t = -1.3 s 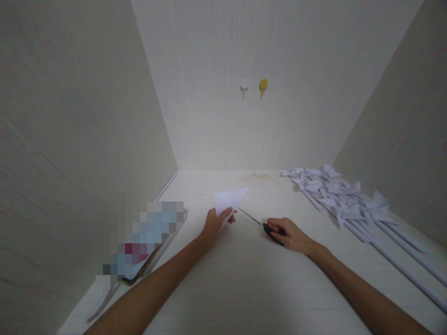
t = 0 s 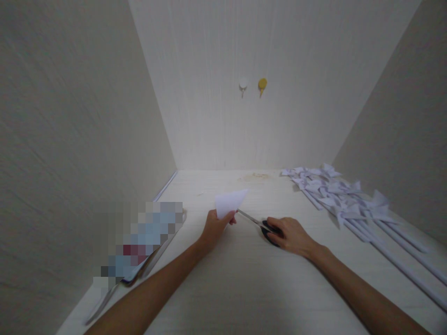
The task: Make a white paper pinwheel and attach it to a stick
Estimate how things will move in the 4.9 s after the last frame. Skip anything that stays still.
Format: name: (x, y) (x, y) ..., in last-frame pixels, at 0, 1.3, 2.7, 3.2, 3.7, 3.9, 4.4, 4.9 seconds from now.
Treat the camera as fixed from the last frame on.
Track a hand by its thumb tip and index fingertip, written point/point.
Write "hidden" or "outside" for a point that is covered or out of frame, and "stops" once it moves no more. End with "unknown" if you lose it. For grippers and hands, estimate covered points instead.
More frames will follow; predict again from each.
white paper square: (228, 203) (228, 201) (228, 203) (245, 217) (245, 219) (248, 218) (246, 224) (246, 225)
black-handled scissors: (261, 225) (260, 224) (275, 207) (281, 207) stops
left hand: (233, 212)/(233, 222) (233, 211)/(234, 221) (235, 212)/(233, 221) (246, 226)/(244, 235) (250, 230)/(247, 235) (241, 218)/(248, 233) (236, 214)/(244, 224) (241, 219)/(244, 217)
right hand: (267, 234)/(272, 234) (266, 233)/(268, 232) (280, 208)/(279, 207) (262, 208)/(262, 218) (262, 211)/(261, 214) (262, 212)/(261, 214) (262, 217)/(260, 212) (259, 217)/(255, 210)

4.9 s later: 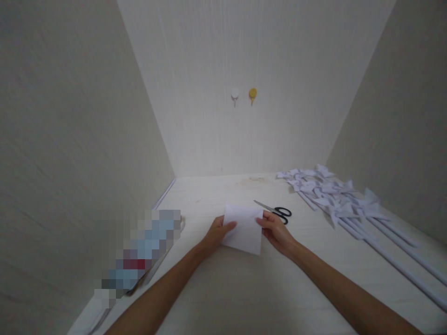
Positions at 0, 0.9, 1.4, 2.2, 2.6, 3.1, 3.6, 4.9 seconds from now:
white paper square: (244, 229) (242, 228) (246, 217) (239, 214) (236, 207) (235, 207) (242, 212) (216, 197)
black-handled scissors: (274, 210) (274, 210) (274, 210) (274, 210) (272, 211) (271, 206) (270, 208) (247, 226)
left hand: (238, 223)/(241, 221) (242, 229)/(238, 223) (231, 214)/(235, 219) (235, 216)/(236, 224) (231, 213)/(233, 221) (230, 213)/(233, 221) (236, 216)/(237, 226) (218, 206)/(217, 202)
right hand: (256, 220)/(252, 214) (253, 221)/(250, 219) (260, 213)/(257, 209) (277, 210)/(276, 209) (275, 214)/(278, 213) (272, 211)/(274, 209) (257, 215)/(264, 207) (249, 229)/(247, 229)

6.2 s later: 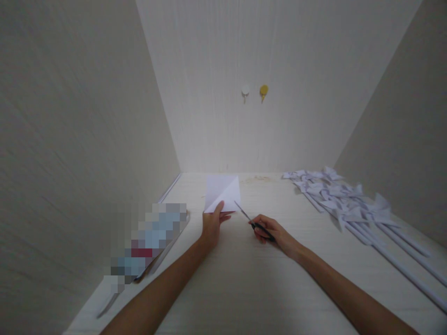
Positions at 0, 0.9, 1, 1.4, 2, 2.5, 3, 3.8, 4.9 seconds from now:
white paper square: (223, 193) (223, 193) (223, 193) (223, 192) (223, 193) (223, 194) (223, 193) (228, 197) (231, 199)
left hand: (224, 203)/(223, 200) (224, 203)/(223, 200) (224, 203)/(222, 200) (224, 203)/(223, 200) (224, 203)/(222, 200) (224, 203)/(222, 200) (224, 203)/(223, 200) (229, 206)/(230, 205) (231, 207)/(232, 207)

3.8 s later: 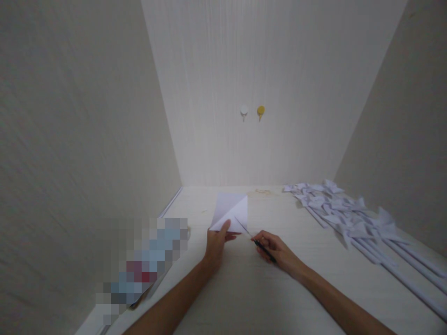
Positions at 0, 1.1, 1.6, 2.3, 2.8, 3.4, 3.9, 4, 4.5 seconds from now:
white paper square: (230, 212) (233, 214) (234, 215) (234, 215) (234, 215) (224, 211) (226, 209) (229, 211) (248, 225)
black-handled scissors: (254, 239) (253, 239) (253, 239) (253, 238) (254, 239) (253, 241) (261, 229) (264, 227) (275, 223)
left hand: (231, 222)/(232, 221) (233, 223)/(234, 222) (234, 224)/(236, 224) (234, 224)/(236, 223) (235, 223)/(236, 223) (228, 221)/(225, 220) (225, 219)/(222, 215) (228, 219)/(225, 214) (242, 232)/(242, 232)
right hand: (256, 245)/(255, 245) (256, 246)/(256, 246) (254, 246)/(254, 245) (255, 246)/(255, 245) (255, 248)/(255, 245) (254, 250)/(254, 246) (259, 237)/(259, 230) (261, 233)/(263, 226) (265, 231)/(275, 222)

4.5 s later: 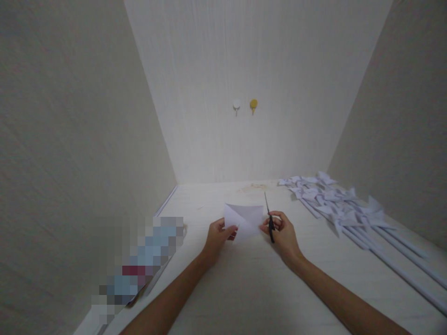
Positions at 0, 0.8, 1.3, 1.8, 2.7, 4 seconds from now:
white paper square: (244, 220) (244, 215) (217, 204) stops
black-handled scissors: (270, 217) (266, 221) (256, 224) (251, 232) stops
left hand: (238, 226)/(237, 227) (246, 229)/(246, 226) (226, 217)/(227, 223) (222, 215)/(220, 216) (224, 217)/(223, 215) (225, 218)/(223, 217)
right hand: (260, 225)/(270, 215) (256, 228)/(263, 219) (254, 232)/(253, 223) (252, 239)/(246, 234) (251, 240)/(244, 239) (251, 241)/(244, 238)

